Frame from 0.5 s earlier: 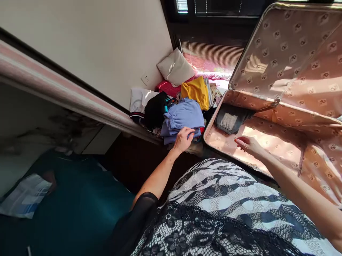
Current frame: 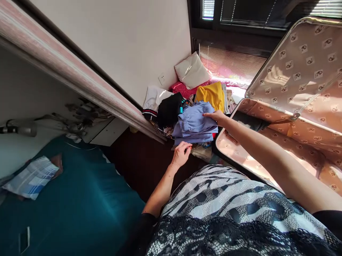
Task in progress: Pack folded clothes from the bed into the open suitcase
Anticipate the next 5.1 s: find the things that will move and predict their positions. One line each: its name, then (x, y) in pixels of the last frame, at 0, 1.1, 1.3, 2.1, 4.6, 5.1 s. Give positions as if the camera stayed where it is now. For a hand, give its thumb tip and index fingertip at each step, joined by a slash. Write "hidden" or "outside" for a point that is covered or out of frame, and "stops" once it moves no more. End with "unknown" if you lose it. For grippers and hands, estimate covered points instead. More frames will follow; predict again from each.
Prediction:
small light blue folded garment: hidden (240, 135) hidden hidden hidden (233, 146)
blue folded pants with elastic waistband: hidden (201, 119) (201, 119) (201, 119) (231, 133) (270, 154)
left hand: (190, 147)/(193, 146) (201, 136)/(204, 138) (203, 141)/(205, 142) (204, 150)/(208, 151) (214, 132)/(213, 130) unknown

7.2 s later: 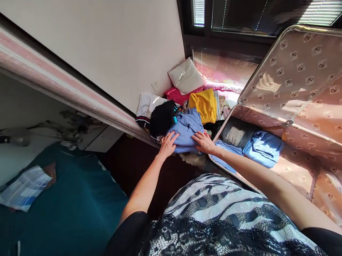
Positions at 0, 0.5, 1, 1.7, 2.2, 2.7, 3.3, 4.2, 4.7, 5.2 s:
blue folded shirt: (186, 129) (188, 124) (201, 105) (259, 126) (229, 148) (226, 152) (229, 153) stops
left hand: (174, 145)/(178, 134) (173, 131)/(179, 125) (182, 100)/(190, 96) (244, 116)/(249, 114) (223, 156)/(221, 157) (215, 163)/(221, 159) unknown
right hand: (197, 147)/(191, 136) (198, 134)/(195, 129) (220, 97)/(221, 93) (281, 126)/(284, 121) (243, 169)/(236, 164) (237, 173)/(230, 165) (236, 172)/(228, 162) (199, 151)/(191, 141) (205, 123)/(211, 115) (205, 111)/(211, 108)

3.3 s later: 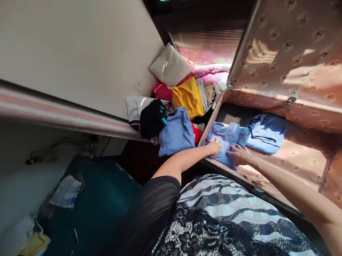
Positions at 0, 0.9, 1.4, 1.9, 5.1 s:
yellow and gray folded clothes: (188, 97) (188, 97) (188, 97) (185, 97) (303, 144)
right hand: (234, 162)/(226, 152) (191, 147)/(182, 138) (192, 118)/(198, 107) (191, 104)/(198, 99) (302, 142)/(311, 142)

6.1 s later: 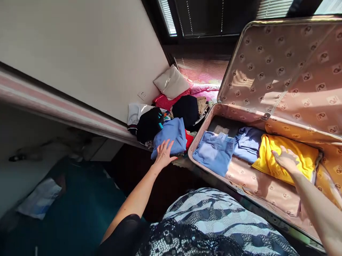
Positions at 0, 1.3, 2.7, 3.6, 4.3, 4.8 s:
blue folded top: (170, 137) (165, 129) (222, 136) (225, 135) (213, 133) (213, 133)
left hand: (175, 157)/(174, 142) (150, 136)/(157, 130) (221, 119)/(224, 112) (227, 135)/(224, 128) (177, 153)/(181, 150) (148, 131)/(150, 127)
right hand: (269, 147)/(270, 143) (175, 129)/(173, 128) (242, 125)/(246, 123) (226, 135)/(228, 130) (196, 112)/(201, 108) (189, 112)/(198, 107)

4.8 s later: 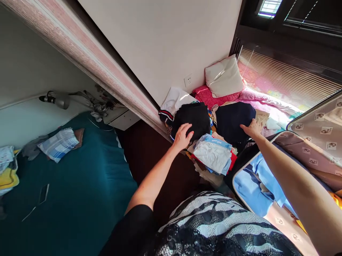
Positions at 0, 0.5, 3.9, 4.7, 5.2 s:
dark folded garment with turquoise trim: (192, 121) (194, 122) (224, 141) (316, 245) (305, 237)
left hand: (192, 132)/(194, 126) (193, 120)/(193, 112) unknown
right hand: (239, 124)/(251, 120) (240, 125)/(251, 120) (234, 142)/(232, 138) (315, 242)/(319, 245) (306, 246)/(306, 241)

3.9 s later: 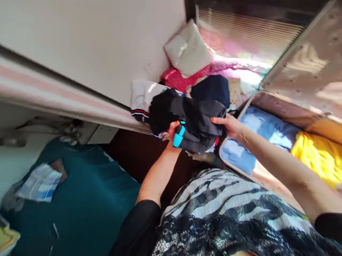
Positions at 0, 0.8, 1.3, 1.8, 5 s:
dark folded garment with turquoise trim: (198, 124) (290, 176) (283, 173) (275, 172) (275, 174)
plain black folded garment: (161, 112) (161, 112) (161, 112) (161, 112) (182, 108)
right hand: (209, 121)/(207, 117) (292, 175)/(296, 174) (287, 179)/(286, 175) (271, 182)/(266, 176) unknown

